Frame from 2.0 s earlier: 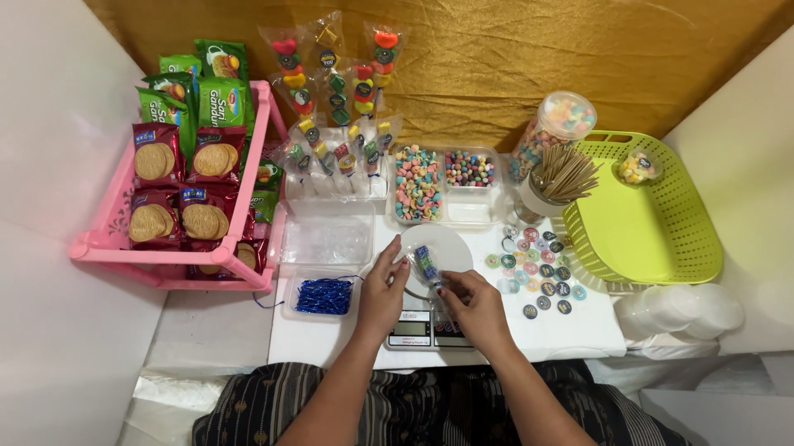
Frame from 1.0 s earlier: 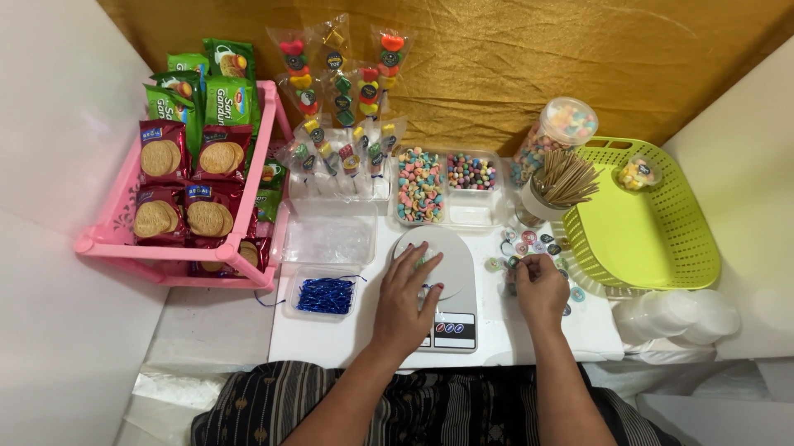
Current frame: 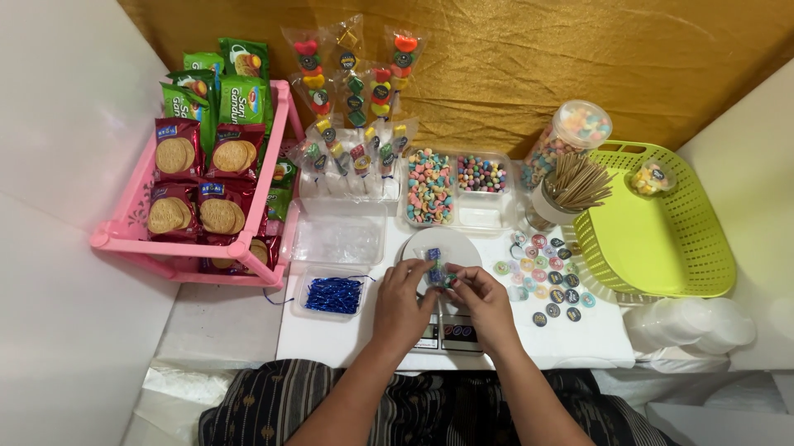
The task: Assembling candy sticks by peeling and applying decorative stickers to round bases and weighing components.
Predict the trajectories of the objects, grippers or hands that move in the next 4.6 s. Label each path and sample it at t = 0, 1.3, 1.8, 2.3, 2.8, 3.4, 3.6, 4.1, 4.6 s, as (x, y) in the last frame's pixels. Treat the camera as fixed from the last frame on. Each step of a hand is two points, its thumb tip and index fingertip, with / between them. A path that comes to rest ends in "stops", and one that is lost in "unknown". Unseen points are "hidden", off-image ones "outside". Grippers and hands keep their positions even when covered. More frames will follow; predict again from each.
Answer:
wrapped blue and green candy stick: (434, 270) (446, 277) (452, 278) (455, 285) (455, 287) (454, 291) (454, 290) (447, 282) (430, 270)
round dark green sticker: (449, 279) (449, 282) (455, 280) hidden hidden hidden hidden (448, 281) (428, 267)
left hand: (432, 292)/(433, 263) (447, 293)/(444, 257) (455, 294)/(450, 256) (451, 291)/(454, 263) (449, 293)/(452, 266) (449, 293)/(452, 269) (449, 291)/(451, 265) (438, 284)/(440, 255) (400, 259)/(415, 254)
right hand: (453, 282)/(453, 281) (454, 282)/(459, 286) (460, 281)/(464, 285) (455, 282)/(457, 277) (456, 283)/(454, 277) (456, 286)/(455, 277) (458, 282)/(455, 276) (466, 278)/(457, 271) (455, 310)/(450, 300)

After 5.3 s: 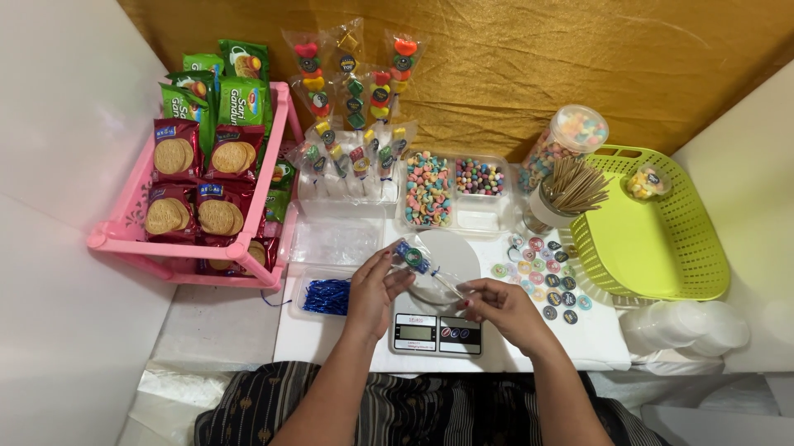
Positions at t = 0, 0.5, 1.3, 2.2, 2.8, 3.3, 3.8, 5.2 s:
wrapped blue and green candy stick: (419, 263) (412, 260) (427, 274) (421, 153) (411, 160) (405, 168) (408, 161) (395, 161)
round dark green sticker: (413, 258) (408, 256) (431, 273) (425, 153) (413, 162) (408, 168) (410, 163) hidden
left hand: (387, 255)/(398, 245) (405, 261)/(398, 240) (426, 283)/(425, 247) (436, 300)/(441, 278) (435, 302)/(439, 281) (433, 302)/(438, 281) (434, 300)/(438, 278) (423, 299)/(431, 279)
right hand: (465, 304)/(460, 288) (467, 303)/(460, 301) (440, 314)/(440, 319) (409, 176)/(406, 173) (404, 184)/(399, 178) (403, 191)/(400, 188) (400, 192)/(402, 184) (393, 188)/(396, 187)

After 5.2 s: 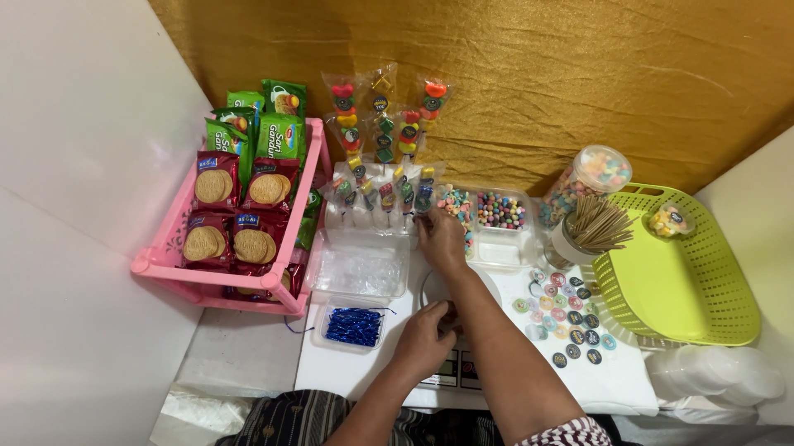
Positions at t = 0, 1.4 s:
left hand: (448, 335)/(456, 315) (432, 334)/(473, 325)
right hand: (419, 223)/(422, 221) (442, 332)/(431, 301)

